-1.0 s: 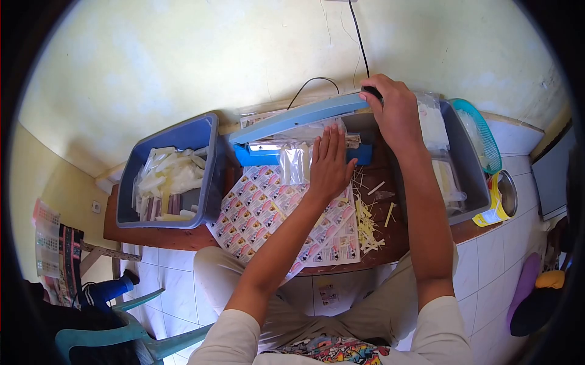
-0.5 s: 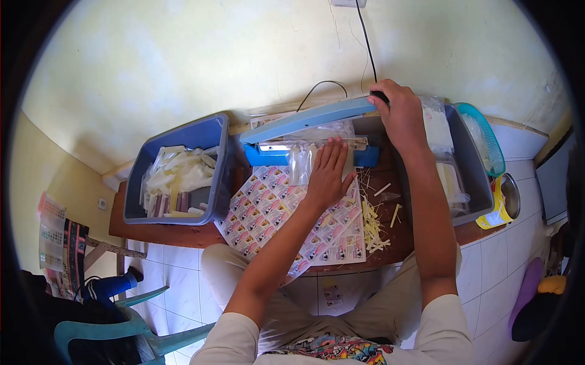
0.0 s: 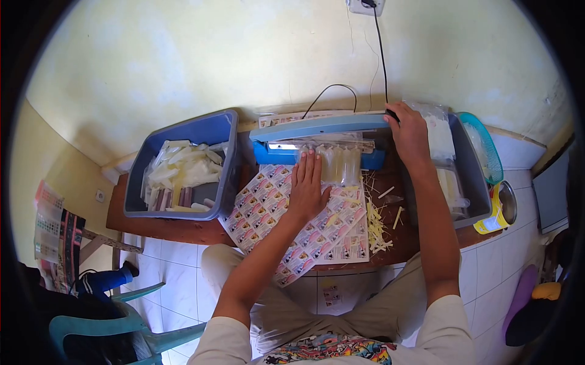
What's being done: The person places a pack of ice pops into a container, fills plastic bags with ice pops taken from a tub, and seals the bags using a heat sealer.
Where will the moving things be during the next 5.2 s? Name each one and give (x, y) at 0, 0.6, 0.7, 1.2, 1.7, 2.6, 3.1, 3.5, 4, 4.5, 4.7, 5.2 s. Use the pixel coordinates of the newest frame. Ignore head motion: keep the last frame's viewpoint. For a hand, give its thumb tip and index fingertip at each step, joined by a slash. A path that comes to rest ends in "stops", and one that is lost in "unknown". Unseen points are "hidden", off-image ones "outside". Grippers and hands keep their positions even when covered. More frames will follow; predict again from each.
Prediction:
clear bag of pale yellow ice pops: (327, 164) (329, 164) (330, 164) (330, 165) (330, 165) (330, 165) (330, 165) (330, 165) (330, 165) (330, 165) (330, 165) (335, 174)
blue heat sealer lever arm: (323, 124) (323, 135) (323, 135) (322, 137) (322, 135) (322, 135) (322, 135) (321, 133) (323, 126) stops
left hand: (329, 188)/(317, 155) (322, 192)/(316, 155) (320, 191)/(312, 155) (308, 195)/(297, 160) (320, 196)/(299, 164) (323, 199)/(298, 166) (323, 200)/(298, 166) (323, 201)/(298, 167) (318, 188)/(293, 160) (310, 173)/(297, 157) (311, 172)/(298, 158) (314, 177)/(306, 163)
right hand: (387, 117)/(388, 105) (388, 142)/(389, 123) (386, 147)/(389, 125) (388, 154)/(390, 125) (386, 156)/(391, 124) unknown

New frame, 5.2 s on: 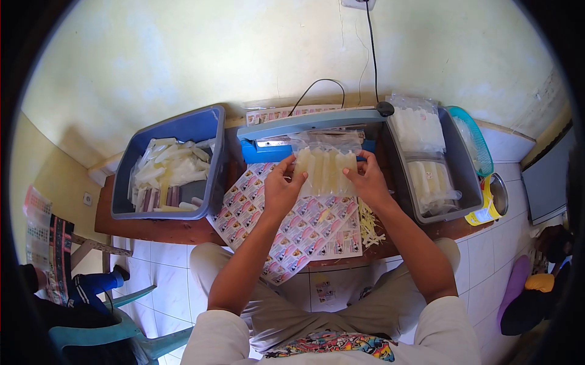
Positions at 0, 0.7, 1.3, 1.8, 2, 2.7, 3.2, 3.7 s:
clear bag of pale yellow ice pops: (325, 168) (321, 189) (322, 186) (406, 155) (435, 153) (436, 178) (435, 183) (437, 185)
left hand: (305, 172)/(296, 157) (297, 203)/(296, 190) (293, 195)/(291, 182) (385, 160)/(380, 146) (421, 154)/(417, 139) (412, 173)/(424, 161) (420, 203)/(422, 189) (427, 196)/(427, 183)
right hand: (344, 169)/(355, 157) (349, 194)/(350, 177) (350, 187)/(352, 172) (434, 162)/(438, 146) (456, 157)/(459, 146) (453, 177)/(456, 168) (457, 198)/(451, 185) (450, 183)/(448, 171)

